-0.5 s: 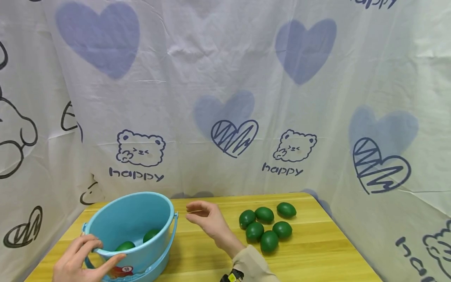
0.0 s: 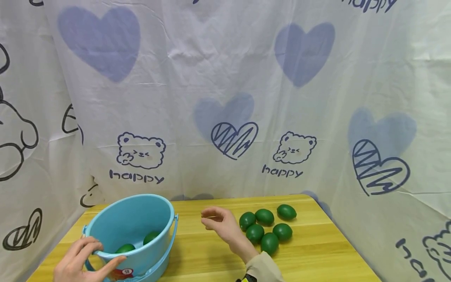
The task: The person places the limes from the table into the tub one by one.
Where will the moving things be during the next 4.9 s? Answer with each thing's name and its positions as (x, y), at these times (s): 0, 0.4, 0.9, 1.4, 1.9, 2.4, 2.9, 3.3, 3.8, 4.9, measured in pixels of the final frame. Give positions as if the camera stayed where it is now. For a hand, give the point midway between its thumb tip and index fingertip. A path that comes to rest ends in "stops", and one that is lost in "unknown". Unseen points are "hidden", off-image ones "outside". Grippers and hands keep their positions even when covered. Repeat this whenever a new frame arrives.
green lime: (270, 243) (270, 243) (270, 243) (270, 243) (270, 243) (270, 243) (265, 245) (272, 240) (263, 233) (228, 220)
right hand: (201, 211) (211, 214) (231, 212) (245, 218) (262, 226) (261, 233) (260, 233) (260, 227) (253, 220) (219, 210)

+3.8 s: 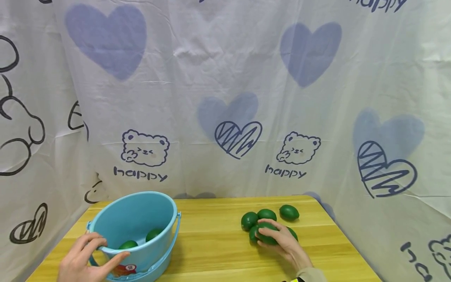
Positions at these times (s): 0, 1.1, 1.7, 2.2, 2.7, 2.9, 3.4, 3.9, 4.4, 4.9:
green lime: (268, 233) (233, 219) (205, 217) (192, 210) (184, 206) (179, 205) (170, 205) (169, 206) (167, 207) hidden
right hand: (255, 219) (222, 209) (197, 209) (187, 204) (178, 201) (175, 200) (167, 201) stops

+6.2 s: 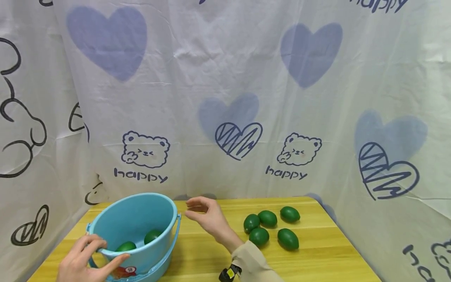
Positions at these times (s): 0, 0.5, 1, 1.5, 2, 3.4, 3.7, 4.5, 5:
green lime: (288, 239) (288, 239) (288, 239) (288, 239) (288, 239) (286, 239) (286, 237) (280, 223) (261, 220)
right hand: (186, 204) (201, 211) (221, 226) (242, 226) (265, 215) (280, 228) (279, 226) (269, 216) (251, 212)

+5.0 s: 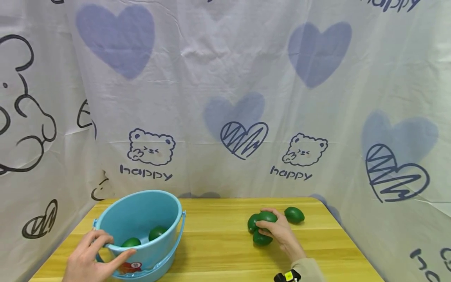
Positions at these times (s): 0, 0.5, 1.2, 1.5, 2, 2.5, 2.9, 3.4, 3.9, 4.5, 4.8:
green lime: (266, 220) (249, 218) (225, 212) (215, 208) (199, 204) (184, 204) (179, 204) (153, 235) hidden hidden hidden
right hand: (255, 212) (238, 211) (217, 207) (208, 205) (191, 200) (178, 200) (174, 200) (170, 202) (171, 202) (176, 202) (185, 202)

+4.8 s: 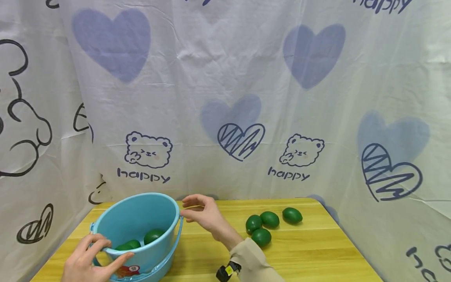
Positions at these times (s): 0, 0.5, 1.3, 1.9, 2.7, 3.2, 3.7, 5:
right hand: (183, 203) (202, 206) (238, 208) (265, 208) (291, 205) (290, 206) (287, 207) (287, 209)

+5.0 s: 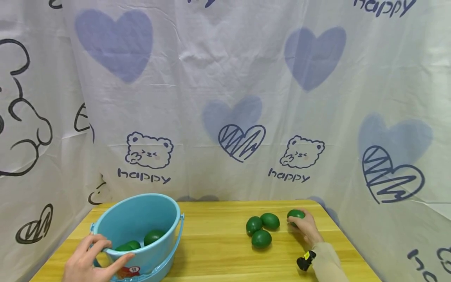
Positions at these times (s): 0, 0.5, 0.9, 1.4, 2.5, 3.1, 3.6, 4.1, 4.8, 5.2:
green lime: (296, 216) (290, 212) (282, 210) (265, 208) (220, 208) (196, 205) (181, 204) (171, 206) (150, 238) (150, 238)
right hand: (287, 210) (279, 207) (271, 207) (255, 204) (212, 205) (190, 203) (175, 202) (165, 204) (166, 203) (169, 202)

